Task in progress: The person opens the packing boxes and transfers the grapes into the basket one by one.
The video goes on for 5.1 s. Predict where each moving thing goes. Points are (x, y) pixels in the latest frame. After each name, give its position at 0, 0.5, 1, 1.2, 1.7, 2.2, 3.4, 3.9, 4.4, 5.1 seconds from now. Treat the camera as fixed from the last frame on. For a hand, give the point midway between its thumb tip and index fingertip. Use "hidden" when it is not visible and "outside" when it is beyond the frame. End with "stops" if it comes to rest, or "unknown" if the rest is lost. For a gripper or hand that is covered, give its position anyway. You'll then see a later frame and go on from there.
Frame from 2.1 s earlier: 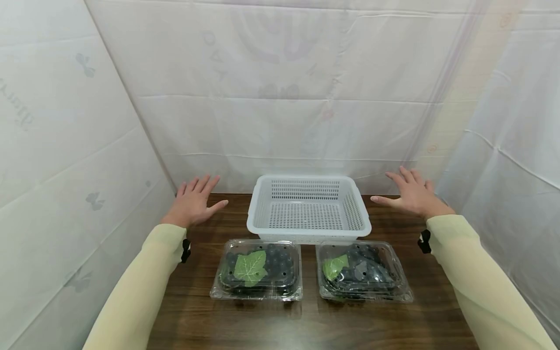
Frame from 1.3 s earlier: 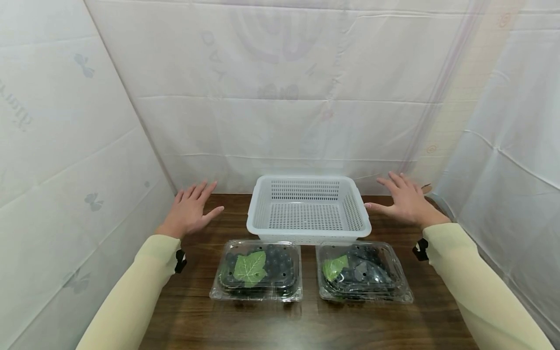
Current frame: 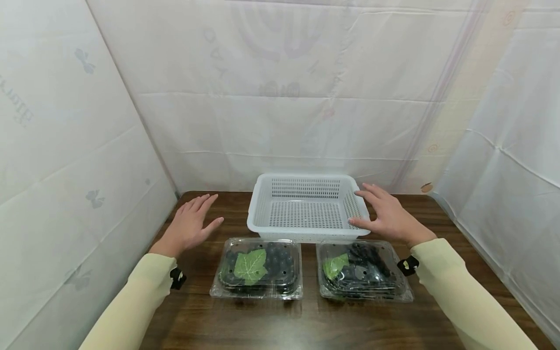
left hand: (212, 208) (211, 218) (211, 228) (211, 230) (211, 234) (210, 239) (211, 252) (212, 257) stops
right hand: (347, 207) (335, 219) (327, 226) (324, 229) (316, 237) (307, 247) (277, 268) (263, 271) (252, 278) (247, 282)

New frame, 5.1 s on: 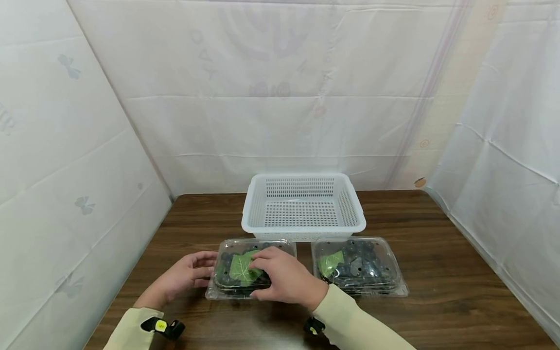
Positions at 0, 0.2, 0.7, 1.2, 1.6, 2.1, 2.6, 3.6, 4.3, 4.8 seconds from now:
right hand: (243, 283) (241, 283) (238, 284) (233, 286) (221, 288) (217, 287) (218, 289) (207, 282) stops

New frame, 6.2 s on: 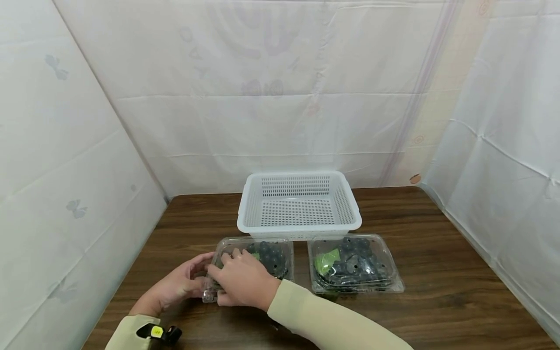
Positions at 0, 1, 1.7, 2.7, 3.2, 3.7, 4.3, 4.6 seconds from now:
right hand: (205, 283) (234, 285) (255, 284) (265, 282) stops

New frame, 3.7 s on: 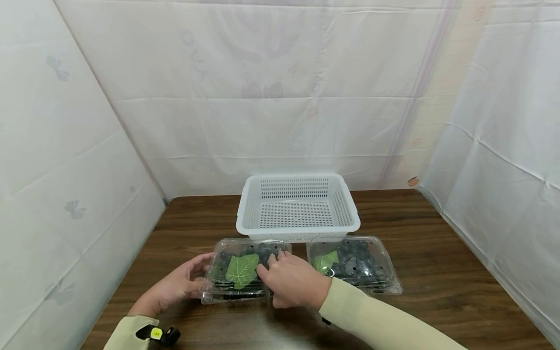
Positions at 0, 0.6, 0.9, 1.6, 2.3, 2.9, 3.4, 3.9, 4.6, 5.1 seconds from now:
clear plastic clamshell box: (248, 270) (248, 270) (247, 270) (247, 270) (239, 273) (234, 273) (228, 274) (220, 273) (215, 274) (215, 273)
bunch of dark grapes with green leaf: (248, 270) (248, 270) (248, 270) (248, 270) (240, 276) (234, 275) (227, 276) (219, 278) (211, 277) (211, 276)
left hand: (206, 269) (206, 269) (206, 268) (206, 268) (197, 267) (192, 265) (187, 261) (180, 256) (179, 250) (160, 250)
right hand: (264, 283) (266, 284) (265, 284) (263, 283) (249, 256) (246, 239) (243, 233) (238, 229) (238, 225) (239, 223)

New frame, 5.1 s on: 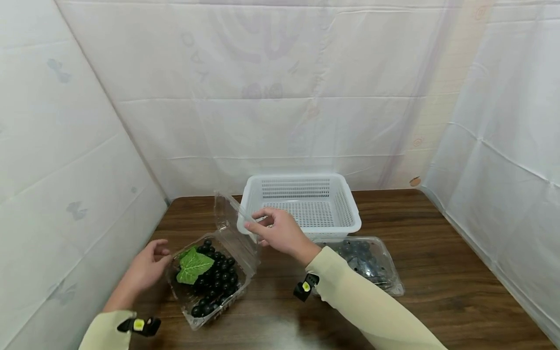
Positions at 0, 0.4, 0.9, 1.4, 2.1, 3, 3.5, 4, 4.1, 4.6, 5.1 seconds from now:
clear plastic clamshell box: (215, 273) (211, 274) (211, 273) (207, 277) (202, 282) (201, 288) (206, 288) (213, 286) (213, 286) (217, 285) (220, 283)
bunch of dark grapes with green leaf: (211, 276) (210, 278) (209, 278) (203, 280) (196, 285) (192, 289) (198, 289) (205, 286) (205, 286) (206, 285) (210, 283)
left hand: (161, 249) (153, 277) (164, 286) (160, 280) (156, 275) (162, 271) (171, 268) (176, 264) stops
right hand: (239, 223) (235, 218) (231, 213) (233, 221) (241, 238) (257, 264) (270, 270) (280, 273) (282, 273) (294, 282) (297, 280)

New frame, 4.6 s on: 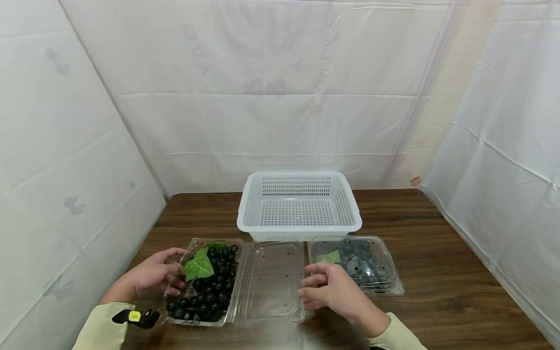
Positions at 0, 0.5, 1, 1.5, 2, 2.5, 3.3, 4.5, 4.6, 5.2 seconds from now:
right hand: (295, 281) (299, 278) (287, 278) (264, 269) (242, 256) (230, 247) (227, 247) (213, 245) (210, 249) (205, 253)

